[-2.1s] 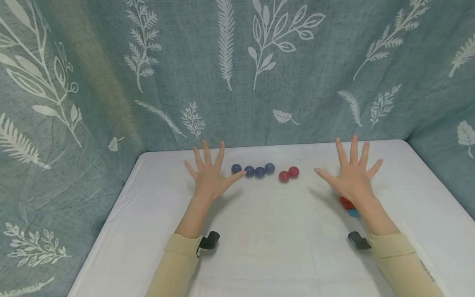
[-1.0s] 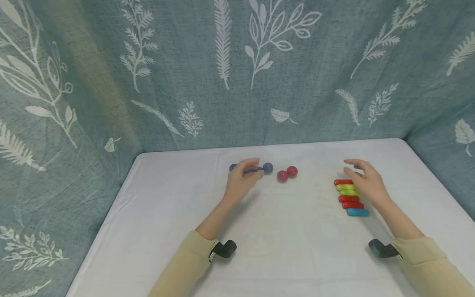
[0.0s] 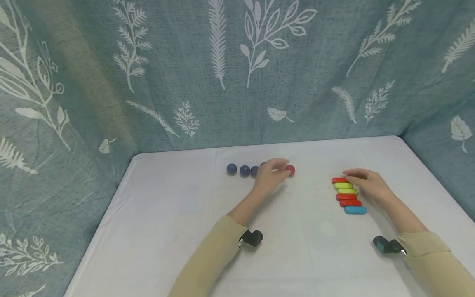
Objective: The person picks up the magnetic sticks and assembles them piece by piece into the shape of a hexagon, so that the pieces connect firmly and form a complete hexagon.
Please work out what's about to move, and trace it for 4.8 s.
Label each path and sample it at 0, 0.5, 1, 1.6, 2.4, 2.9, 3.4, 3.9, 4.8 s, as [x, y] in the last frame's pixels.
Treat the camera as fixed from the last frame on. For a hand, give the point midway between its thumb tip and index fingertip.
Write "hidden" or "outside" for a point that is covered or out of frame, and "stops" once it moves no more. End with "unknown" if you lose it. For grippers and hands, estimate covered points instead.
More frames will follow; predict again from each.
red magnetic ball: [290, 171] [290, 171] [293, 171] [297, 179] [294, 196] [283, 203] [272, 211] [262, 218] [255, 222]
red magnetic stick: [341, 180] [341, 180] [341, 180] [341, 180] [336, 180] [333, 179] [327, 181] [316, 184] [289, 205]
left hand: [278, 166] [282, 162] [287, 168] [293, 180] [286, 196] [276, 202] [265, 209] [256, 215] [249, 220]
right hand: [332, 174] [331, 175] [330, 175] [329, 176] [324, 175] [319, 177] [312, 180] [302, 184] [274, 207]

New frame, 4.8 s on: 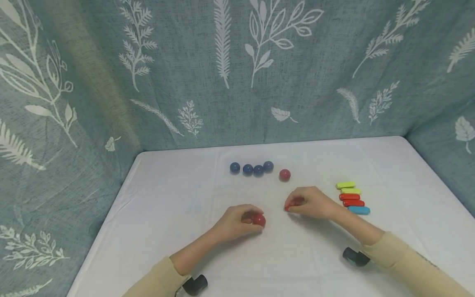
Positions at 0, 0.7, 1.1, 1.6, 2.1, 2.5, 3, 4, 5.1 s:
red magnetic ball: [285, 175] [285, 175] [285, 175] [285, 175] [285, 175] [284, 175] [282, 187] [281, 209] [272, 219]
red magnetic stick: [292, 205] [291, 210] [276, 216] [270, 219] [268, 220] [267, 220] [267, 219] [267, 218] [261, 222]
right hand: [278, 206] [277, 209] [262, 216] [257, 220] [271, 180] [273, 174] [270, 187] [268, 207] [274, 207]

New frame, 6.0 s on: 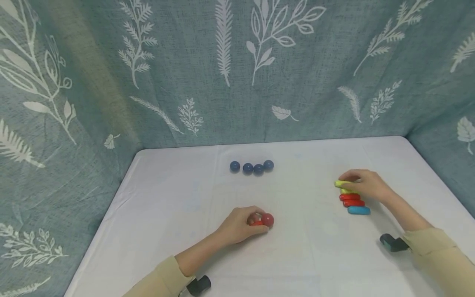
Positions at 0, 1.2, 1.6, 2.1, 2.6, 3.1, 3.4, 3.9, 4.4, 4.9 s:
red magnetic ball: [267, 220] [268, 221] [268, 220] [265, 220] [257, 218] [256, 220] [256, 220] [256, 221] [255, 220] [251, 219]
yellow magnetic stick: [344, 184] [294, 206] [285, 213] [281, 217] [274, 217] [273, 219] [272, 219] [272, 219] [271, 219] [268, 217]
blue magnetic ball: [269, 166] [269, 166] [269, 166] [269, 166] [269, 166] [269, 166] [268, 165] [269, 166] [276, 178] [282, 197]
right hand: [327, 182] [280, 205] [270, 213] [266, 217] [263, 189] [259, 164] [257, 165] [257, 166] [263, 178] [268, 198]

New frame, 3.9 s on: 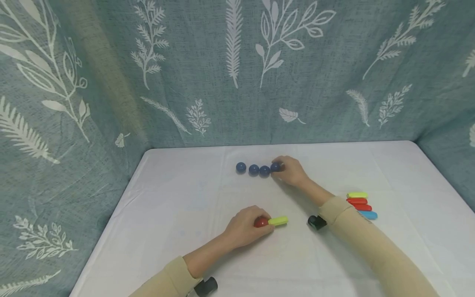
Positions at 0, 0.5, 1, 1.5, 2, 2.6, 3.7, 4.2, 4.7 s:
yellow magnetic stick: [278, 221] [277, 221] [274, 219] [272, 216] [269, 217] [272, 217] [269, 220] stops
blue magnetic ball: [275, 167] [283, 179] [288, 199] [287, 211] [284, 213] [284, 214] [281, 217] stops
left hand: [262, 222] [262, 221] [258, 219] [256, 218] [257, 216] [274, 213] [270, 215] stops
right hand: [263, 168] [269, 180] [274, 200] [272, 211] [272, 212] [275, 213] [341, 191] [342, 192] [338, 189]

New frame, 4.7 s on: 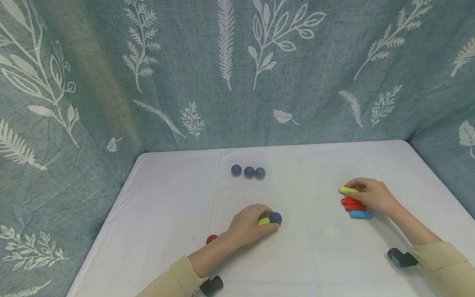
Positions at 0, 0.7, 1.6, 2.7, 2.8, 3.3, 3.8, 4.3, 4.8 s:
red magnetic ball: [212, 239] [212, 240] [210, 240] [200, 245] [200, 245] [200, 245] [199, 245] [196, 246] [195, 246]
blue magnetic ball: [275, 219] [275, 218] [273, 219] [263, 217] [263, 217] [263, 218] [263, 218] [260, 217] [257, 216]
yellow magnetic stick: [348, 191] [320, 198] [291, 215] [279, 216] [279, 216] [278, 217] [278, 216] [275, 216] [273, 214]
blue magnetic ball: [260, 173] [260, 173] [260, 173] [260, 173] [260, 173] [259, 172] [267, 176] [283, 192] [289, 206]
right hand: [333, 189] [304, 197] [277, 213] [260, 189] [258, 181] [248, 171] [253, 177] [270, 192] [276, 204]

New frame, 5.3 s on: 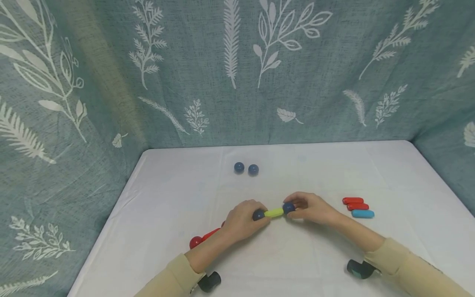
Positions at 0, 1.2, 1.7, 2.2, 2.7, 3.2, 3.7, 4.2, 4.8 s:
red magnetic ball: [196, 243] [192, 244] [191, 243] [190, 243] [189, 243] [188, 243] [180, 246] [171, 249] [169, 248]
red magnetic ball: [223, 224] [223, 226] [222, 226] [221, 226] [221, 226] [220, 227] [212, 229] [204, 231] [203, 231]
red magnetic stick: [211, 234] [207, 235] [206, 235] [206, 235] [206, 235] [204, 236] [197, 238] [188, 239] [187, 239]
yellow magnetic stick: hidden [232, 222] [232, 222] [232, 222] [231, 222] [230, 223] [227, 224] [219, 226] [218, 226]
blue magnetic ball: [258, 214] hidden hidden hidden hidden hidden hidden [232, 219] [230, 219]
blue magnetic ball: [289, 208] [285, 211] [285, 211] [284, 211] [284, 211] [282, 212] [274, 212] [267, 211] [265, 211]
red magnetic stick: [353, 200] [353, 200] [351, 197] [344, 196] [316, 201] [299, 208] [291, 209] [282, 210] [280, 211]
left hand: [258, 214] [271, 209] [271, 209] [270, 209] [270, 210] [269, 211] [271, 209] [266, 210] [265, 210]
right hand: [275, 206] [330, 191] [335, 196] [326, 194] [299, 201] [282, 208] [277, 209] [267, 195] [249, 170]

